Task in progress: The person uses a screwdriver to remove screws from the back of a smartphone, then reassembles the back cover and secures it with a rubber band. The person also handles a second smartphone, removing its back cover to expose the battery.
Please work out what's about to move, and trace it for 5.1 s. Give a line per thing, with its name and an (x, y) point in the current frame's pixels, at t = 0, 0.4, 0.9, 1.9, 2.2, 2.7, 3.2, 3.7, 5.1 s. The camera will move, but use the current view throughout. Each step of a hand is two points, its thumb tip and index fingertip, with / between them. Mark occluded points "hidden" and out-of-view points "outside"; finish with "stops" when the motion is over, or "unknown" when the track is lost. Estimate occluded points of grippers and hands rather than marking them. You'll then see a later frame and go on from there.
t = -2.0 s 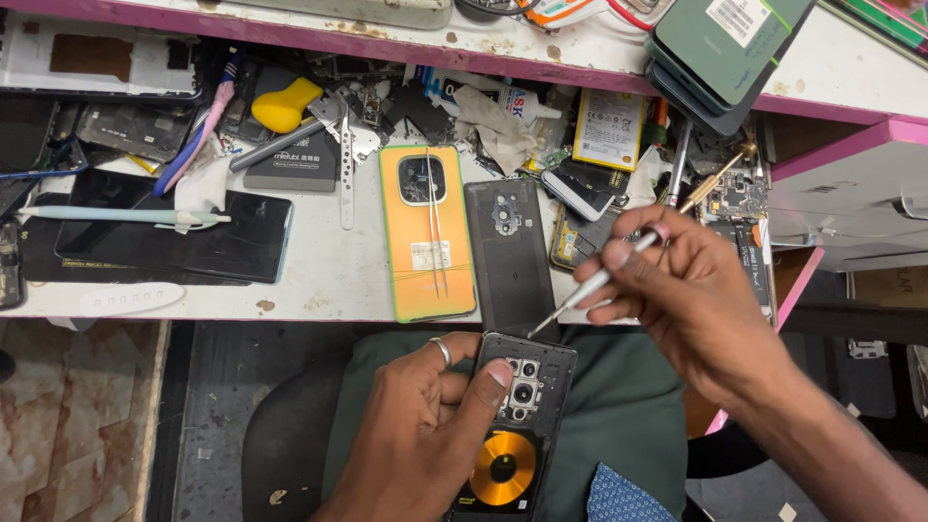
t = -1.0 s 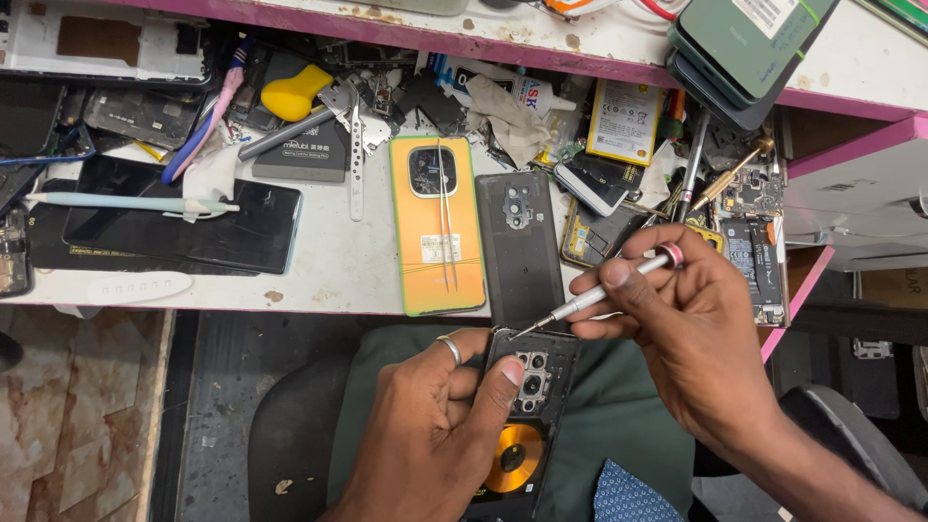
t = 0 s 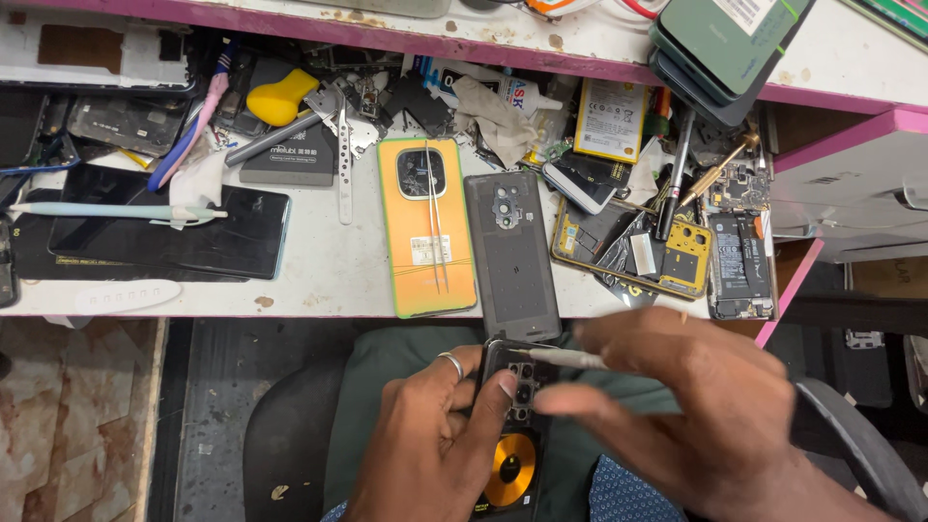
silver screwdriver with red cap: (587, 361) (582, 364) (573, 375) (621, 330) (622, 270) (616, 266) (618, 256) (615, 252) (594, 272)
opened black smartphone with copper charging coil: (510, 449) (521, 460) (524, 460) (512, 460) (497, 426) (497, 412) (495, 414) (494, 408) (504, 414)
left hand: (508, 375)/(514, 355) (520, 383)/(527, 369) (517, 388)/(526, 370) (510, 391)/(516, 383) (484, 349)/(491, 357) (474, 338)/(489, 342) (476, 333)/(486, 341) (471, 337)/(489, 347) (479, 331)/(498, 342)
right hand: (544, 403)/(613, 338) (545, 414)/(607, 342) (585, 424)/(611, 400) (600, 342)/(651, 327) (599, 269)/(631, 257) (582, 268)/(605, 258) (601, 253)/(627, 240) (605, 248)/(630, 238) (603, 251)/(604, 246)

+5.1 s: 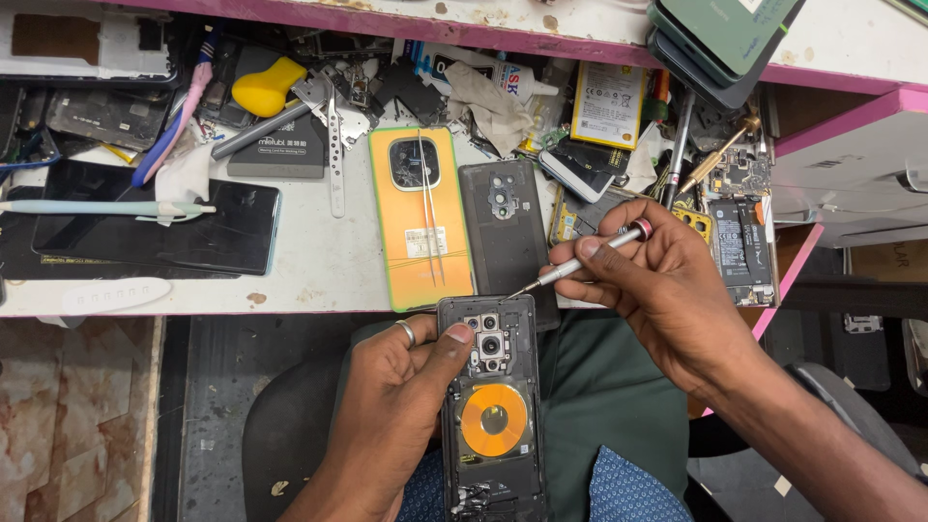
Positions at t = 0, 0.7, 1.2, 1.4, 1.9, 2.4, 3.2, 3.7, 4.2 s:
silver screwdriver with red cap: (583, 261) (584, 306) (589, 293) (591, 305) (562, 306) (603, 292) (592, 234) (584, 272) (572, 280)
opened black smartphone with copper charging coil: (493, 407) (494, 407) (492, 412) (498, 419) (497, 415) (502, 414) (498, 409) (503, 406) (511, 411)
left hand: (466, 324)/(487, 335) (479, 333)/(497, 337) (468, 337)/(490, 347) (477, 342)/(497, 351) (474, 341)/(495, 342) (473, 337)/(498, 346) (482, 373)/(491, 344) (483, 373)/(494, 338) (494, 377)/(503, 340)
right hand: (592, 240)/(594, 234) (556, 321)/(613, 278) (569, 343)/(600, 290) (542, 326)/(578, 270) (578, 350)/(598, 314) (581, 306)/(623, 285) (586, 238)/(598, 224) (592, 269)/(609, 248) (567, 284)/(588, 256)

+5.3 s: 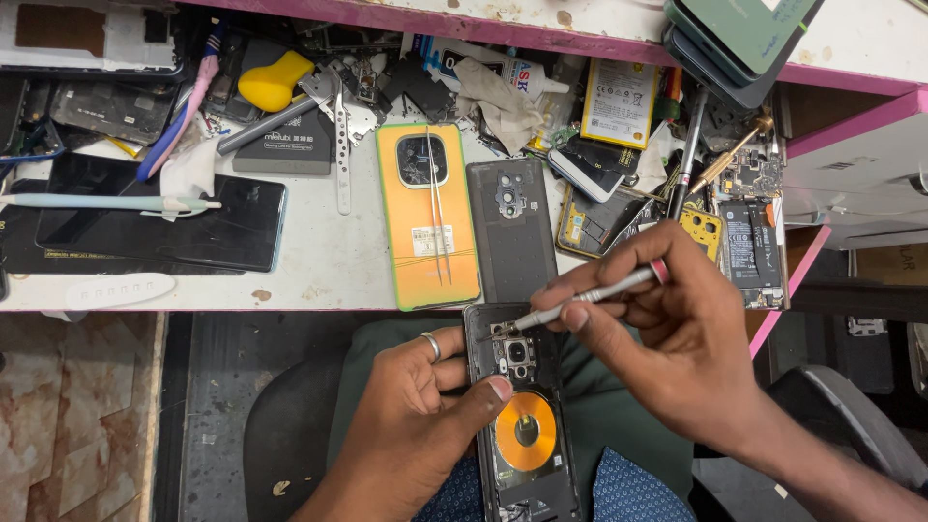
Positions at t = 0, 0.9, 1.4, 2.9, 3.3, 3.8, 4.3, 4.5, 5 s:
silver screwdriver with red cap: (589, 297) (559, 356) hidden (740, 244) (652, 223) (599, 312) (597, 323) (594, 328) (610, 326)
opened black smartphone with copper charging coil: (522, 416) (525, 427) (545, 444) (503, 421) (448, 378) (433, 382) (436, 366) stops
left hand: (509, 381)/(516, 338) (513, 400)/(527, 346) (532, 415)/(550, 369) (492, 377)/(507, 346) (419, 334)/(420, 309) (395, 334)/(405, 314) (395, 318)/(416, 306) (396, 318)/(427, 300) (393, 304)/(459, 277)
right hand: (583, 309)/(611, 279) (568, 396)/(597, 354) (564, 393)/(601, 355) (726, 209)/(771, 196) (638, 234)/(618, 232) (562, 331)/(592, 337) (560, 332)/(580, 340) (551, 333)/(574, 344) (555, 338)/(601, 372)

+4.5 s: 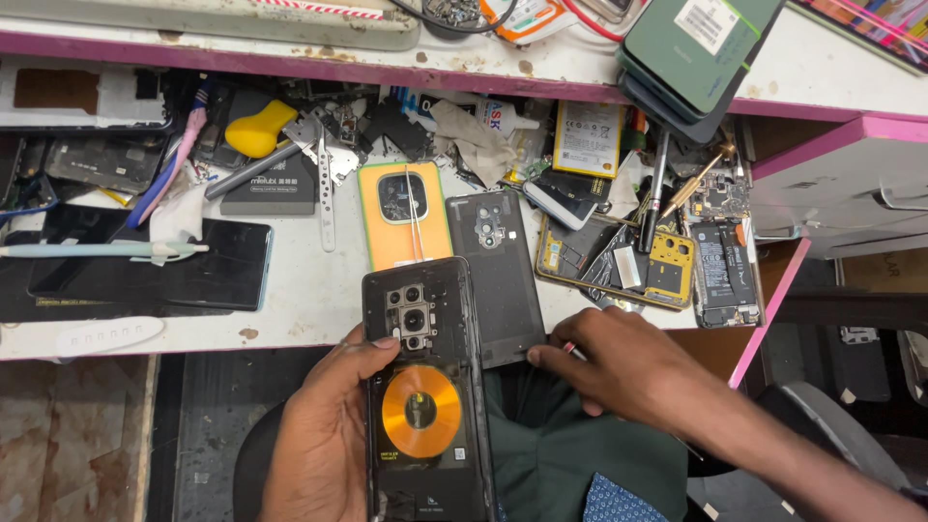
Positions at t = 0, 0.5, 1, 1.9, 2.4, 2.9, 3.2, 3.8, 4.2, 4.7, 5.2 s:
silver screwdriver with red cap: (571, 349) (585, 347) hidden hidden hidden hidden hidden hidden hidden hidden (647, 351)
opened black smartphone with copper charging coil: (422, 396) (419, 393) (408, 386) (414, 392) (414, 391) (410, 378) (411, 425) (444, 410) (482, 446) (479, 448) (491, 446)
dark glossy OnePlus back cover: (496, 277) (497, 278) (508, 240) (499, 234) (500, 235) (471, 250) (423, 355) (431, 382) (480, 421) (477, 419) (486, 439)
left hand: (376, 351)/(407, 331) (369, 339)/(435, 308) (361, 321)/(420, 320) (372, 318)/(430, 326) (376, 315)/(434, 315) (383, 309)/(428, 304) (337, 317)/(421, 295) (293, 349)/(460, 316) (352, 367)/(519, 374) (352, 341)/(500, 342) (373, 350)/(516, 354)
right hand: (530, 356)/(555, 365) (533, 361)/(579, 392) (560, 323)/(579, 329) (541, 313)/(567, 328) (547, 311)/(557, 309) (547, 343)/(546, 318) (525, 440)/(504, 394) (517, 477)/(482, 453) (485, 478)/(461, 436) (514, 476)/(481, 450) (585, 320)/(615, 339)

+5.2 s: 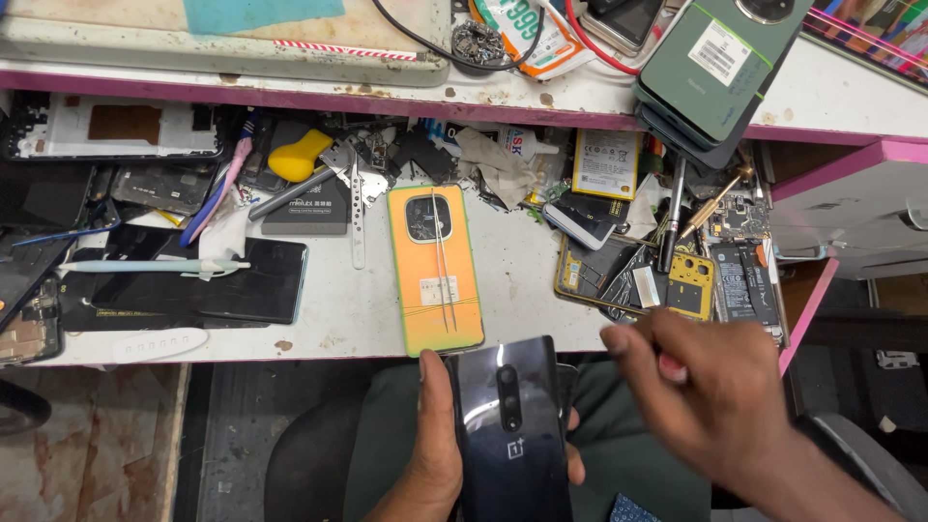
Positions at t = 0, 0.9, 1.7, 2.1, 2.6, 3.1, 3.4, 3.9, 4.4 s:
silver screwdriver with red cap: (673, 368) (649, 414) (636, 419) (686, 396) (679, 391) (688, 397) (701, 403) (711, 391) (734, 361)
dark glossy OnePlus back cover: (512, 448) (593, 491) (618, 504) (589, 491) (567, 478) (558, 475) (562, 476) (565, 467) (564, 467)
left hand: (407, 357)/(541, 367) (501, 399)/(627, 454) (490, 401)/(609, 457) (489, 404)/(607, 463) (489, 401)/(599, 459) (476, 395)/(590, 453) (475, 398)/(593, 451) (474, 387)/(599, 433) (475, 383)/(592, 428)
right hand: (610, 336)/(640, 356) (575, 417)/(583, 435) (583, 416)/(593, 460) (622, 347)/(637, 408) (605, 357)/(621, 403) (624, 323)/(626, 397) (654, 324)/(588, 382) (662, 356)/(597, 322) (708, 305)/(633, 284)

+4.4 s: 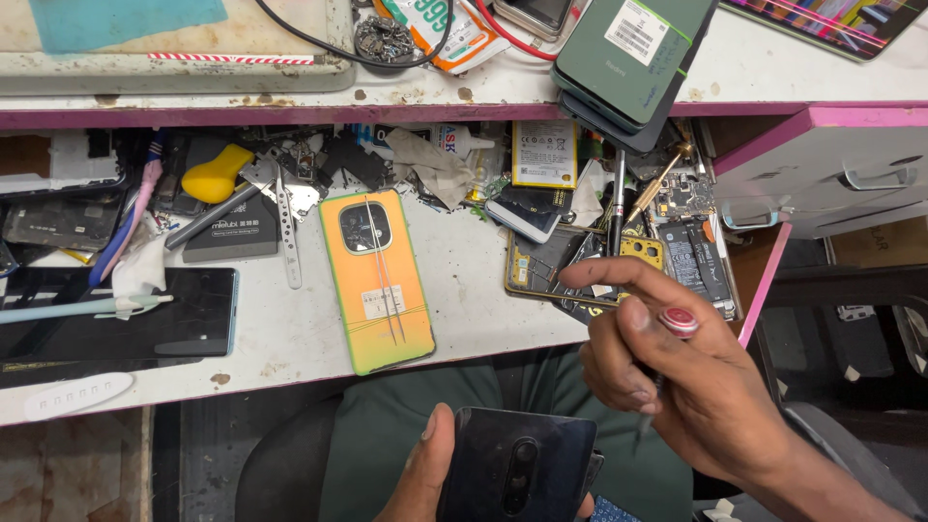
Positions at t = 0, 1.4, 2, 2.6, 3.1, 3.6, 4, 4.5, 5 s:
silver screwdriver with red cap: (667, 357) (689, 350) (633, 382) (595, 420) (548, 458) (581, 407) (597, 452) (576, 406) (516, 466)
opened black smartphone with copper charging coil: hidden hidden (447, 423) (413, 446) (420, 441) (423, 424) stops
dark glossy OnePlus back cover: (518, 477) (488, 470) (447, 410) (444, 403) (449, 395) (486, 344) (523, 321) (483, 335) (434, 412)
left hand: (421, 401)/(546, 432) (394, 386)/(520, 380) (334, 342)/(475, 354) (357, 359)/(448, 338) (395, 360)/(436, 354) (335, 347)/(436, 345) (297, 341)/(432, 332) (294, 339)/(438, 324) (306, 354)/(427, 330)
right hand: (635, 302)/(566, 284) (650, 299)/(577, 277) (557, 363)/(548, 341) (508, 465)/(526, 351) (516, 444)/(497, 354) (518, 417)/(483, 341) (558, 332)/(515, 307) (519, 434)/(508, 344) (457, 484)/(460, 384)

